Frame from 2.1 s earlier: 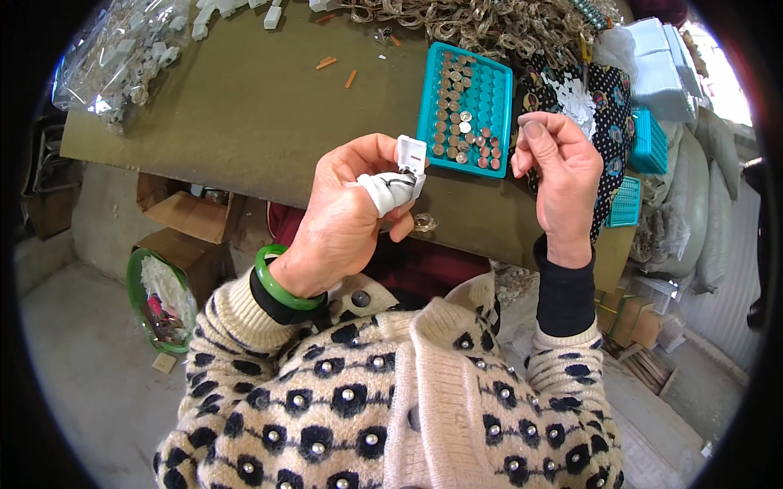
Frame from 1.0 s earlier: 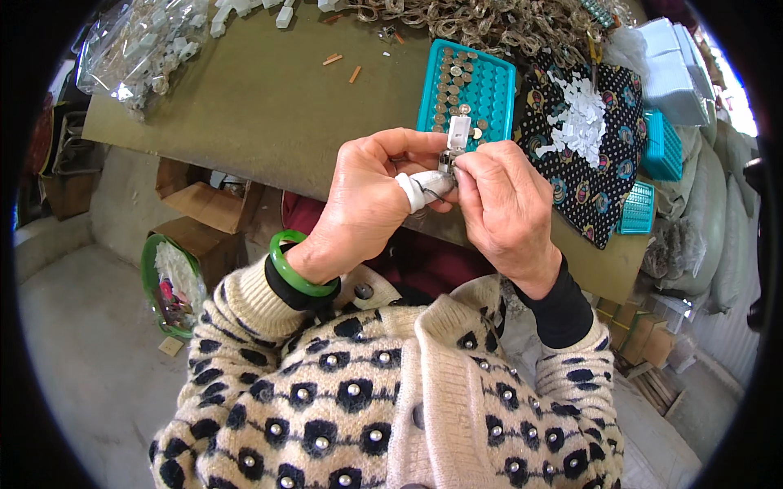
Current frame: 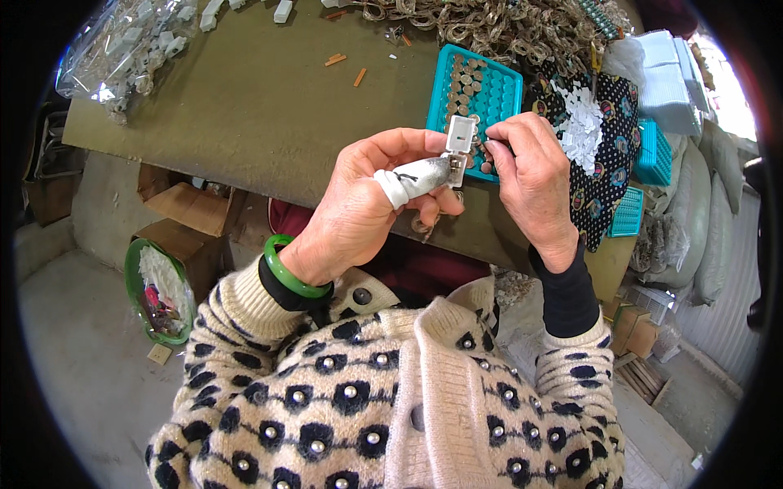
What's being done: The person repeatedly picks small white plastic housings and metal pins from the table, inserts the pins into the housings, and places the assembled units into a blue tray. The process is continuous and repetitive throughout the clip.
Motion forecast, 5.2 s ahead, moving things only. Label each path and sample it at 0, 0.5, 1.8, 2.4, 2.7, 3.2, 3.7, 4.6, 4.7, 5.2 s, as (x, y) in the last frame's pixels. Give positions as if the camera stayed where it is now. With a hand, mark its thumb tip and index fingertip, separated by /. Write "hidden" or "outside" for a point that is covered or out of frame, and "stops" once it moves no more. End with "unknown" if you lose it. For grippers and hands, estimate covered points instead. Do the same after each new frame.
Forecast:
white plastic housing with attached wire: (458, 149) (468, 155) (455, 173) (438, 182) (443, 191) (458, 186) (464, 200) (461, 207) stops
left hand: (437, 166)/(448, 143) (440, 170)/(454, 145) (426, 179)/(438, 165) (417, 172)/(427, 162) (429, 173)/(423, 182) (433, 185)/(444, 162) (453, 202)/(459, 174) (442, 196)/(458, 183) stops
right hand: (494, 144)/(496, 134) (480, 165)/(491, 159) (471, 159)/(475, 139) (432, 183)/(432, 152) (430, 192)/(445, 165) (509, 195)/(522, 167) (535, 164)/(543, 157) (538, 184)/(543, 176) (538, 183)/(543, 176) (537, 182)/(544, 166)

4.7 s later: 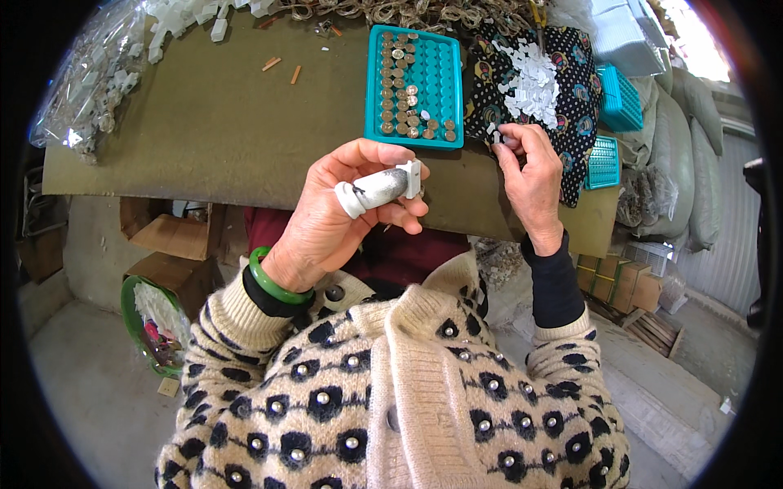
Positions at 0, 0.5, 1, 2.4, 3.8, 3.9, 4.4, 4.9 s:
white plastic housing with attached wire: (411, 178) (414, 178) (410, 173) (404, 171) (403, 181) (396, 178) (359, 157) (350, 148)
small white plastic tab: hidden hidden hidden (431, 164) (412, 177) hidden hidden hidden
left hand: (387, 171)/(403, 154) (391, 170)/(406, 154) (383, 161)/(403, 147) (377, 158)/(400, 143) (390, 171)/(401, 159) (378, 167)/(390, 156) (354, 139)/(366, 121) (342, 135)/(352, 124)
right hand: (499, 146)/(502, 137) (499, 145)/(501, 127) (513, 139)/(514, 132) (439, 163)/(449, 155) (425, 176)/(426, 169) (430, 148)/(433, 140) (465, 21)/(463, 11) outside

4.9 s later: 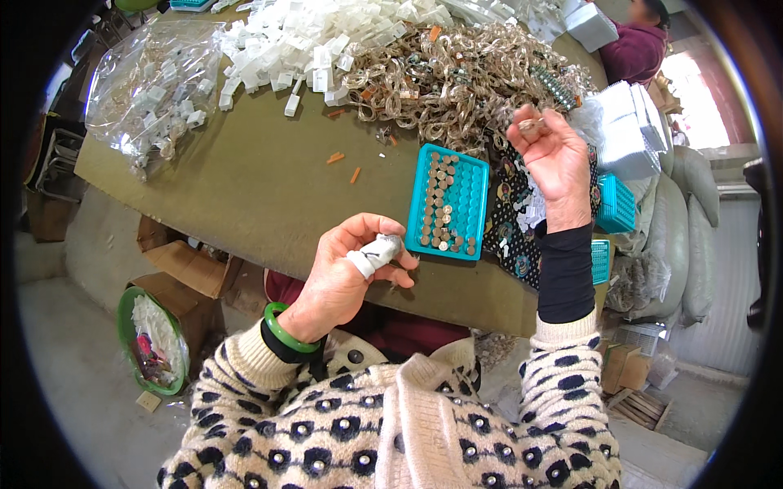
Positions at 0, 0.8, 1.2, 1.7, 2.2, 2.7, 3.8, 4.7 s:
white hinged plastic housing: hidden hidden hidden hidden hidden hidden (331, 140) (426, 229)
coiled light wire with small circuit board: (530, 127) (462, 226) (466, 252) (433, 256) (461, 269) (435, 269) (436, 294) (460, 297)
left hand: (390, 239)/(398, 230) (425, 232)/(431, 208) (401, 243)/(416, 230) (388, 254)/(398, 253) (394, 255)/(409, 256) (398, 260)/(412, 262) (326, 167)/(315, 153) (408, 249)/(420, 219)
right hand: (551, 109)/(550, 113) (492, 196)/(492, 197) (435, 248)/(440, 239) (422, 250)/(426, 248) (432, 262)/(434, 265) (447, 272)/(446, 272) (426, 248)/(423, 239) (455, 249)/(459, 248)

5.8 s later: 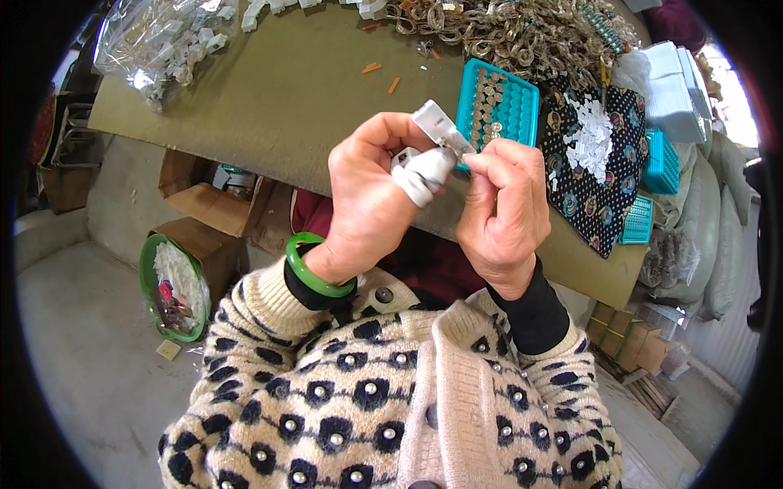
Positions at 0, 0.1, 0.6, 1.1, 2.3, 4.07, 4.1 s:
white hinged plastic housing: (443, 132) (436, 130) (433, 127) (465, 159) (453, 146) (475, 167) (473, 167)
coiled light wire with small circuit board: (500, 197) (499, 194) (495, 178) (494, 188) (449, 212) (487, 224) (487, 228)
left hand: (442, 153)/(432, 134) (429, 145)/(432, 134) (421, 139)/(434, 125) (459, 187)/(457, 161) (442, 164)/(449, 140) (474, 180)/(470, 166) (473, 179)/(471, 165)
right hand: (477, 162)/(474, 156) (475, 161)/(475, 159) (464, 172)/(474, 165) (468, 185)/(465, 170) (502, 141)/(500, 131) (535, 166)/(533, 154) (534, 165)/(532, 152)

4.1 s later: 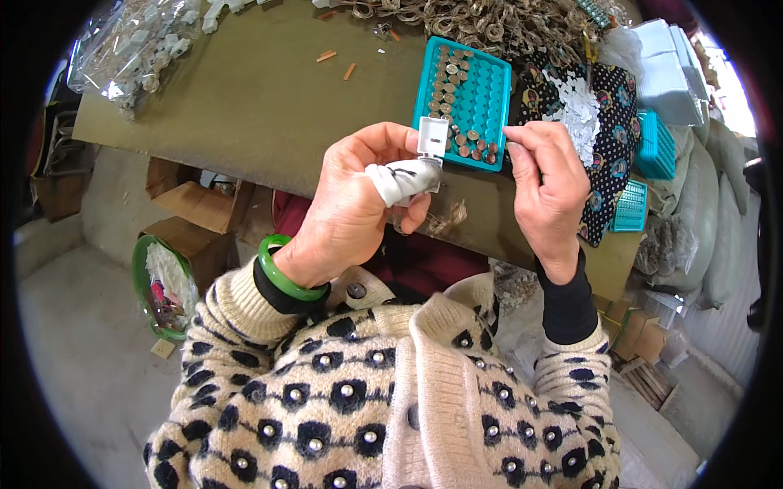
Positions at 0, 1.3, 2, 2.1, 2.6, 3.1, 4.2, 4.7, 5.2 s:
white hinged plastic housing: (431, 152) (437, 134) (453, 151) (453, 152) (428, 157) (412, 168) (424, 171) (423, 192) (421, 205)
coiled light wire with small circuit board: (449, 218) (420, 205) (439, 218) (441, 216) (405, 229) (403, 233) (428, 235) (425, 256) (420, 266)
left hand: (429, 165)/(430, 150) (409, 153)/(425, 132) (428, 168)/(436, 148) (423, 166)/(434, 149) (398, 164)/(407, 146) (390, 153)/(391, 156) (406, 156)/(412, 147) (410, 176)/(416, 168) (405, 189)/(412, 179)
right hand: (507, 148)/(503, 133) (442, 154)/(448, 144) (459, 144)/(456, 105) (466, 138)/(462, 109) (442, 142)/(443, 133) (399, 166)/(403, 141) unknown

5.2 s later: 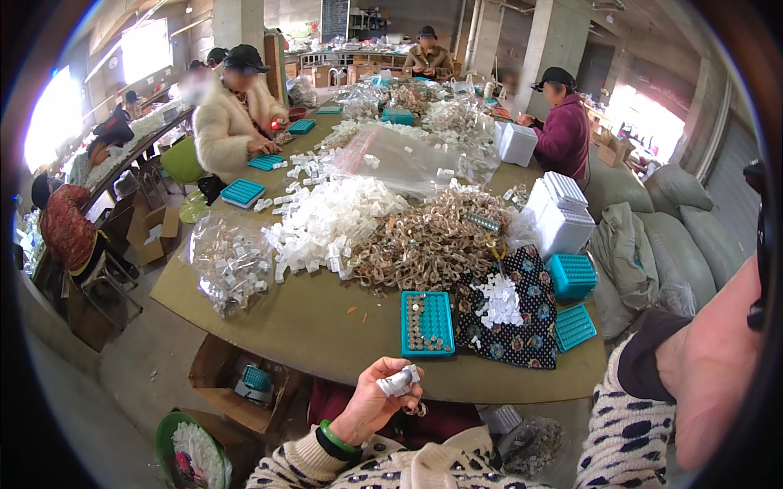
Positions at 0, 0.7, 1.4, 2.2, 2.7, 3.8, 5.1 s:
white hinged plastic housing: (411, 375) (408, 380) (415, 366) (414, 363) (402, 357) (412, 362) (397, 348)
coiled light wire with small circuit board: (418, 408) (417, 412) (422, 392) (411, 389) (404, 386) (401, 388) (399, 371)
small white plastic tab: hidden hidden hidden (459, 350) (413, 351) (418, 361) hidden
left hand: (401, 368)/(404, 364) (399, 374)/(400, 369) (401, 366)/(410, 356) (405, 359)/(412, 353) (383, 350)/(402, 344) (401, 358)/(409, 351) (392, 342)/(401, 340)
right hand: (701, 276)/(715, 240) (626, 281)/(639, 263) (486, 336)/(487, 329) (465, 350)/(467, 349) (418, 353)/(420, 349) (425, 362)/(425, 359) (461, 253)/(465, 250)

